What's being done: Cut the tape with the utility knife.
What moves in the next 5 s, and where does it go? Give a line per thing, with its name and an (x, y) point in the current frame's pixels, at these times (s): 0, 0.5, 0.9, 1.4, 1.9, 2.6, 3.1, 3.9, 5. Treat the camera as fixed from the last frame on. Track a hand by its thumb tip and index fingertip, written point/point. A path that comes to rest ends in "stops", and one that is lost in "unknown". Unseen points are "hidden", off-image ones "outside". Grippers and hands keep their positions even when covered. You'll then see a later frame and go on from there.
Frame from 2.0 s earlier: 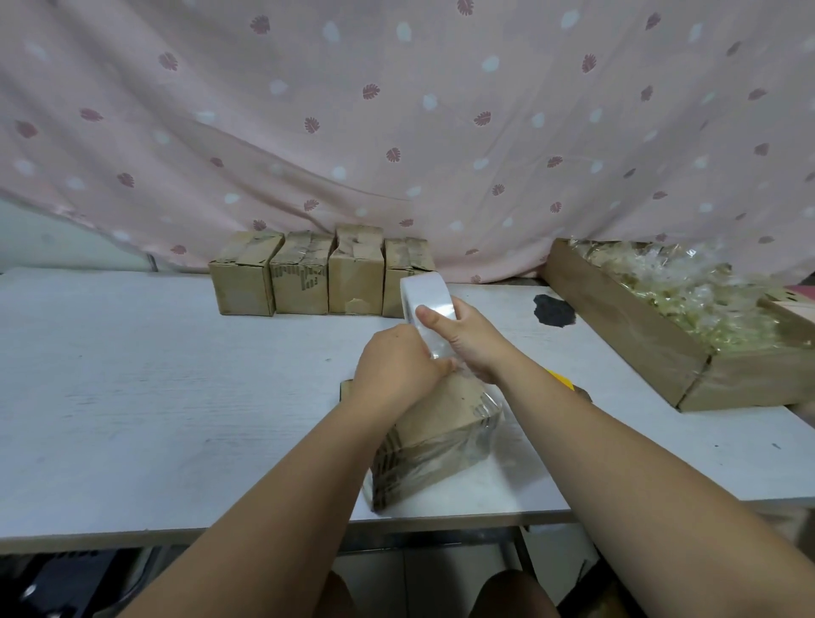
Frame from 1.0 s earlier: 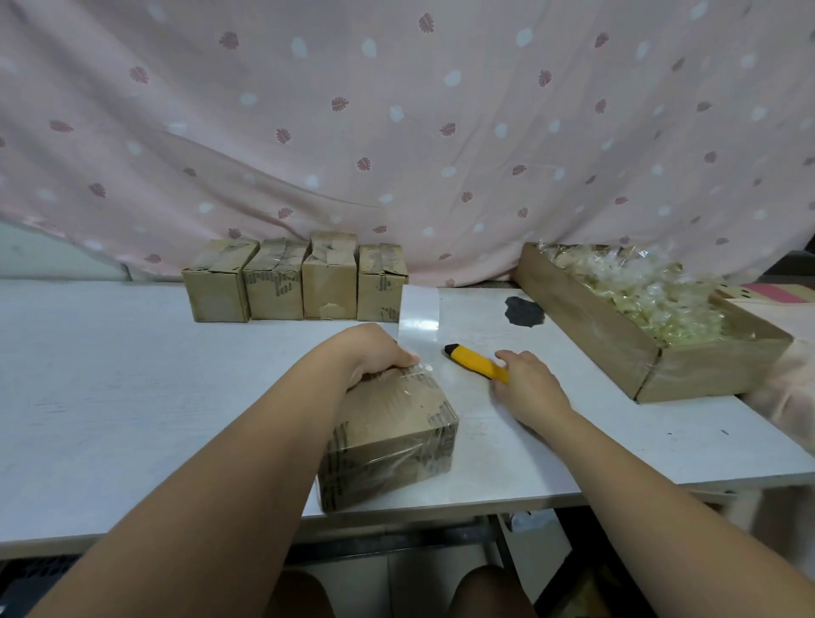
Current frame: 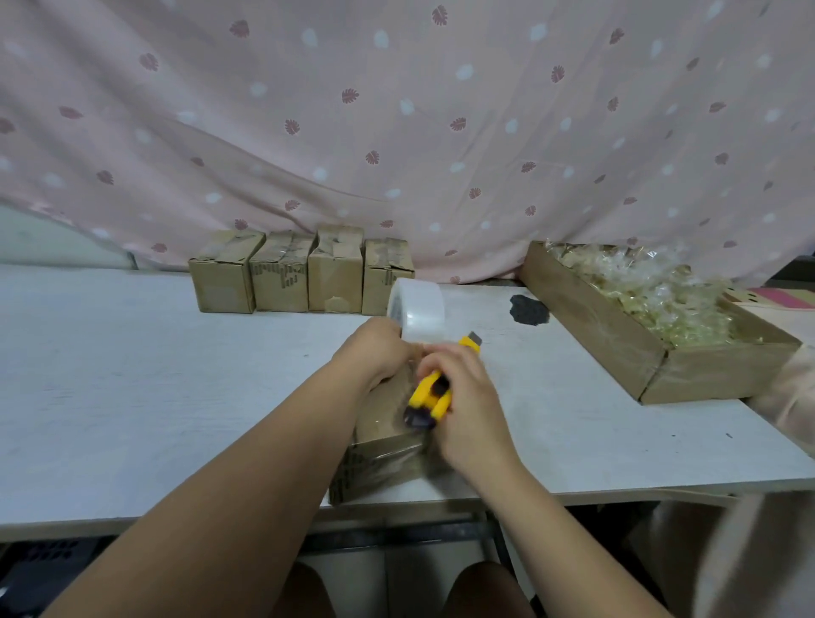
clear tape roll: (416, 311) (405, 282) (415, 271) (409, 289) (405, 296) (386, 273) (393, 260) (385, 266) (349, 260)
yellow utility knife: (438, 385) (438, 388) (436, 389) (438, 382) (440, 384) (449, 351) (493, 260) (469, 294) (483, 300)
left hand: (427, 346)/(401, 349) (426, 322)/(403, 319) (430, 325)/(409, 314) (415, 317)/(410, 310) (412, 318)/(403, 307) (401, 293)/(380, 301) (408, 289)/(387, 288) (400, 294)/(376, 292) (379, 290)/(353, 289)
right hand: (434, 406)/(414, 378) (438, 407)/(411, 368) (435, 400)/(411, 371) (437, 395)/(412, 373) (437, 397)/(415, 379) (439, 353)/(423, 329) (448, 275)/(469, 275) (427, 303)/(432, 308) (455, 302)/(453, 302)

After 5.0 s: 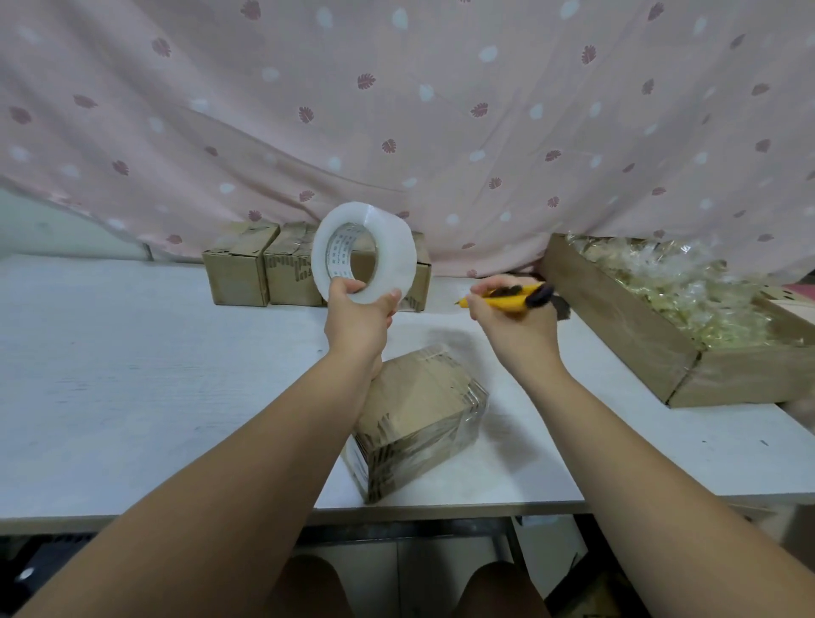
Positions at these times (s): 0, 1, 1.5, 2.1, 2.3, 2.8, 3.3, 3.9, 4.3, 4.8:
clear tape roll: (364, 255) (358, 261) (329, 277) (338, 283) (342, 289) (347, 293) (342, 332) stops
yellow utility knife: (506, 298) (508, 337) stops
left hand: (396, 286)/(368, 285) (384, 283)/(360, 284) (381, 305)/(343, 293) (367, 309)/(320, 274) (352, 293)/(339, 250) (348, 310)/(357, 304) (343, 271)/(349, 274) (329, 263)/(344, 263) (342, 272)/(351, 268) (298, 268)/(314, 266)
right hand: (475, 299)/(473, 300) (411, 265)/(409, 281) (388, 306)/(390, 292) (385, 284)/(379, 273) (378, 280)/(369, 272) (389, 278)/(371, 281) (356, 270)/(356, 277) (347, 266)/(342, 262) (345, 263)/(348, 269) (352, 282)/(344, 261)

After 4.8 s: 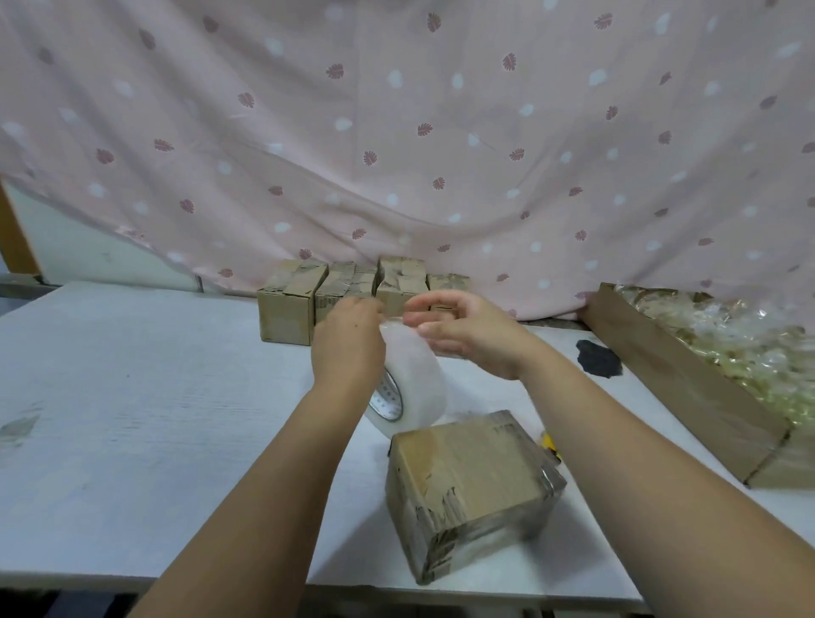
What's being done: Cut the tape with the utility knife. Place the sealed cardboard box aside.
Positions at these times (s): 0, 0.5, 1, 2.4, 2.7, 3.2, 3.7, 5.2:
clear tape roll: (399, 382) (393, 372) (375, 372) (342, 371) stops
small taped cardboard box: (471, 492) (471, 492) (467, 489) (471, 507) (461, 501) (477, 520) (485, 516) (503, 527)
left hand: (358, 315)/(372, 313) (361, 326)/(369, 311) (337, 322)/(343, 321) (493, 396)/(488, 375) (522, 438)/(497, 387) (525, 432)/(484, 425) (488, 401)/(487, 436) (477, 409)/(484, 425)
right hand: (414, 333)/(406, 311) (521, 397)/(505, 396) (518, 419)/(508, 400) (483, 416)/(474, 436) (493, 407)/(467, 423) (545, 459)/(544, 455) (547, 448)/(541, 445) (527, 421)/(508, 441)

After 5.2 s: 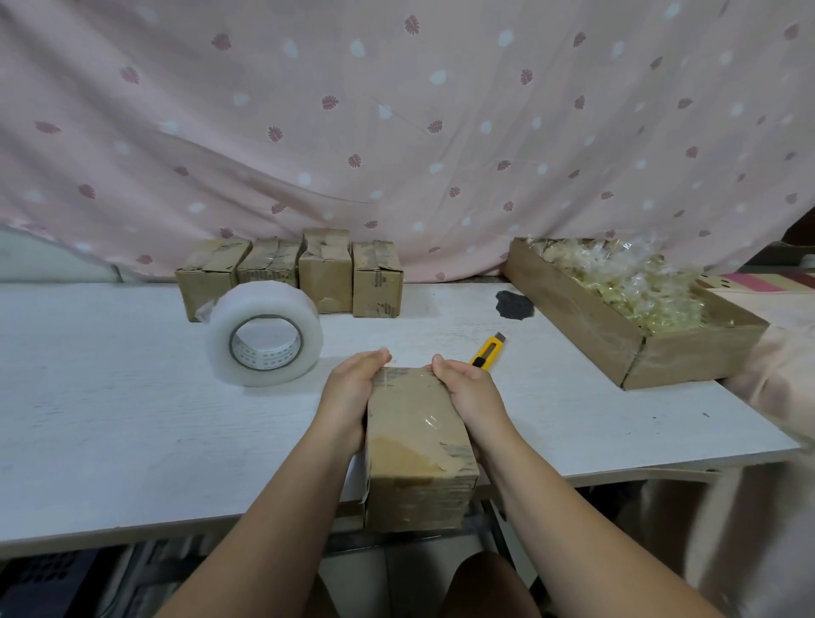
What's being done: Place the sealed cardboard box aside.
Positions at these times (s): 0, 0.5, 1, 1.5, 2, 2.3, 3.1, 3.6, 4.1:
small taped cardboard box: (419, 446) (421, 448) (384, 421) (401, 388) (451, 301) (457, 287) (457, 286) (446, 290) (421, 278)
left hand: (390, 350)/(396, 363) (381, 351)/(375, 380) (330, 344)/(346, 339) (373, 398)/(353, 369) (440, 324)/(412, 253) (447, 296)/(417, 244) (442, 316)/(410, 292) (427, 321)/(431, 299) (417, 321)/(412, 297)
right hand: (432, 354)/(416, 373) (430, 355)/(416, 372) (449, 352)/(427, 364) (438, 371)/(459, 351) (479, 289)/(509, 288) (479, 265)/(503, 263) (477, 277)/(505, 261) (454, 303)/(453, 277) (445, 288)/(432, 264)

